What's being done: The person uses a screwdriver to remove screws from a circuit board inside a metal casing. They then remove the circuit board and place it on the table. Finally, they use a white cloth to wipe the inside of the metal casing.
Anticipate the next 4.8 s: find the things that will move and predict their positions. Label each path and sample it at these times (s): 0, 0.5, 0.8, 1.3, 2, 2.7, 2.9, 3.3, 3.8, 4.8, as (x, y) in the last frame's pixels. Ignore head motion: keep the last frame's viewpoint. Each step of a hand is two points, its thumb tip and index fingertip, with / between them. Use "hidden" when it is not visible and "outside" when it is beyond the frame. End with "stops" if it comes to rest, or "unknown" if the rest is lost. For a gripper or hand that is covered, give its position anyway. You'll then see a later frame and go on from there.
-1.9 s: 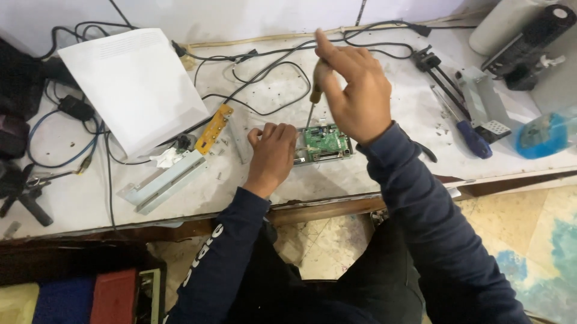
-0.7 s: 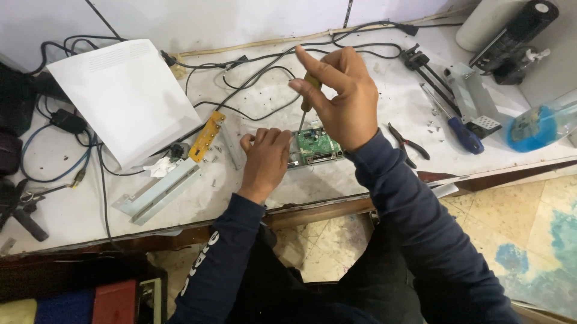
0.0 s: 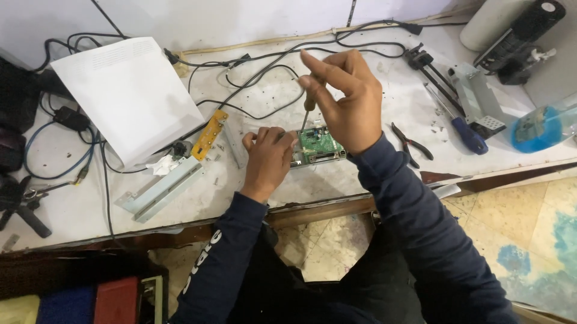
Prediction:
yellow-handled screwdriver: (310, 99) (306, 100) (309, 100) (310, 99) (311, 101) (318, 100) (333, 99) (427, 126) (396, 138) (368, 135)
left hand: (288, 146)/(296, 141) (286, 145)/(296, 140) (285, 146)/(296, 141) (289, 143)/(295, 141) (289, 146)/(296, 140) (293, 144)/(296, 138) (293, 135)/(292, 131) (301, 132)/(305, 133) (305, 134)/(303, 137) (310, 123)/(310, 127)
right hand: (305, 79)/(307, 55) (313, 79)/(307, 41) (307, 79)/(311, 47) (318, 79)/(313, 43) (320, 86)/(311, 54) (327, 85)/(323, 51) (346, 85)/(350, 48) (472, 132)/(499, 111) (421, 157)/(434, 147) (400, 153)/(397, 148)

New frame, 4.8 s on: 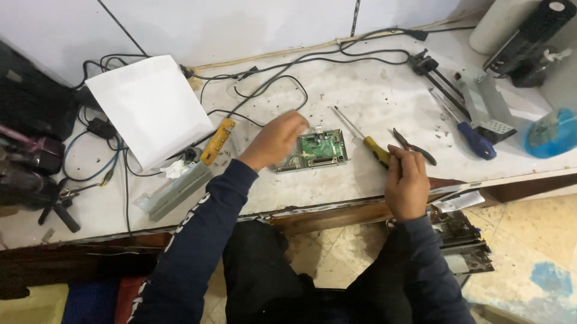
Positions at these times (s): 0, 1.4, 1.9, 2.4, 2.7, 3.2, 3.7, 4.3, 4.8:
left hand: (306, 128)/(306, 132) (303, 137)/(306, 137) (263, 126)/(266, 122) (238, 146)/(237, 147) (247, 143)/(249, 145) (262, 131)/(270, 131) (410, 278)/(420, 263) (312, 249)/(340, 239) (297, 194)/(291, 171)
right hand: (395, 157)/(392, 152) (401, 158)/(396, 151) (397, 159)/(394, 151) (396, 159)/(392, 151) (397, 159)/(393, 151) (397, 160)/(395, 148) (397, 241)/(404, 230) (338, 259)/(344, 237) (323, 261)/(324, 264)

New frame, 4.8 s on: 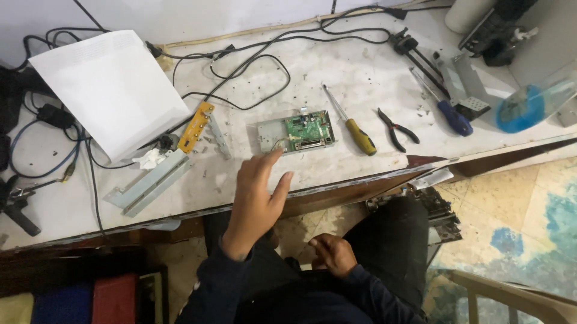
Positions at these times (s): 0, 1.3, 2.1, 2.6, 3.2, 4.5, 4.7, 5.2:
green circuit board: (308, 130) (309, 108) (267, 92) (247, 96) (227, 102) (271, 65) stops
left hand: (290, 176)/(282, 152) (303, 122)/(304, 117) (246, 108)/(246, 97) (222, 113)/(225, 103) (203, 116)/(209, 106) (263, 126)/(257, 105) (177, 156)/(168, 147) (134, 151)/(132, 157)
right hand: (313, 241)/(313, 244) (320, 236)/(322, 248) (315, 241)/(316, 244) (323, 166)/(327, 138) (309, 153)/(298, 108) (410, 213)/(414, 198) (355, 230)/(352, 216) (341, 242)/(336, 228)

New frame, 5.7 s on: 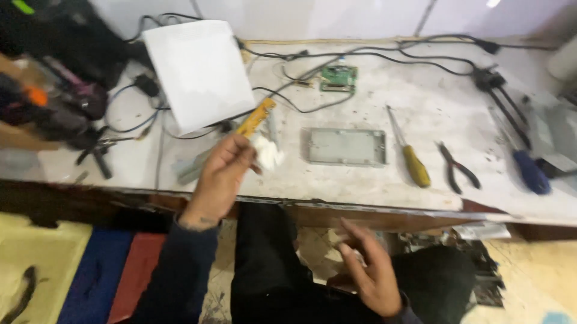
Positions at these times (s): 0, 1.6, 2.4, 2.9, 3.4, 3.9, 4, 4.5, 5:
small white cloth: (266, 152) (350, 175) (370, 176) (378, 173) (366, 167) (362, 187) (367, 189) (373, 166) (355, 146)
spray bottle of blue cleaner: hidden outside (402, 227) (407, 228) outside outside outside outside outside
left hand: (251, 152)/(254, 154) (348, 178)/(349, 165) (361, 172)/(368, 157) (367, 169)/(374, 155) (355, 165)/(354, 153) (352, 180)/(352, 178) (359, 182)/(359, 180) (342, 168)/(333, 143) (321, 167)/(310, 127)
right hand: (346, 249)/(343, 224) outside (382, 194)/(382, 196) (400, 191)/(387, 191) outside outside outside (374, 173)/(373, 158) (359, 146)/(359, 143)

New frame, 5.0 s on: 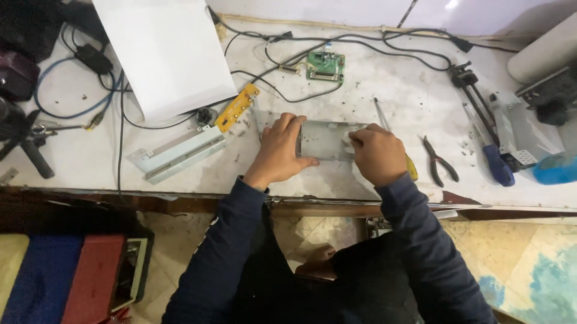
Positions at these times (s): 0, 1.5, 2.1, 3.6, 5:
shallow metal casing: (334, 141) (336, 141) (332, 140) (345, 140) (348, 139)
small white cloth: (349, 141) (307, 149) (332, 150) hidden (352, 152)
left hand: (317, 164)/(304, 120) (317, 164)/(303, 120) (318, 163)/(305, 120) (321, 162)/(331, 119) (320, 159)/(336, 127)
right hand: (351, 142)/(350, 138) (311, 145)/(307, 145) (337, 146)/(337, 144) (335, 150)/(342, 154) (354, 152)/(359, 153)

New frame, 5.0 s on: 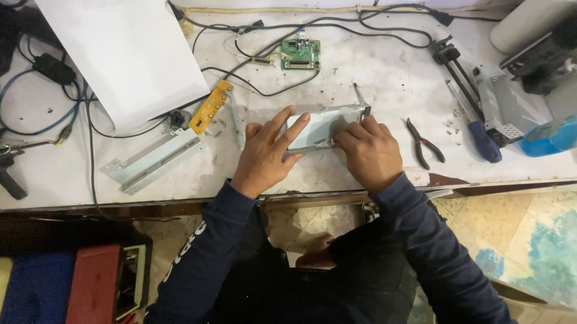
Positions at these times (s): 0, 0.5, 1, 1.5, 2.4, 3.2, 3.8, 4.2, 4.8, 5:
left hand: (299, 152)/(308, 118) (300, 153)/(311, 121) (301, 153)/(311, 121) (297, 153)/(297, 114) (302, 157)/(301, 124) (299, 159)/(301, 124) (299, 158)/(299, 124) (300, 158)/(298, 127) stops
right hand: (333, 142)/(339, 143) (330, 150)/(335, 145) (338, 130)/(343, 127) (300, 137)/(297, 133) (338, 108)/(340, 106) (296, 160)/(298, 151) (302, 146)/(305, 144) (293, 146)/(301, 146) (297, 150)/(300, 149) (311, 139)/(313, 141)

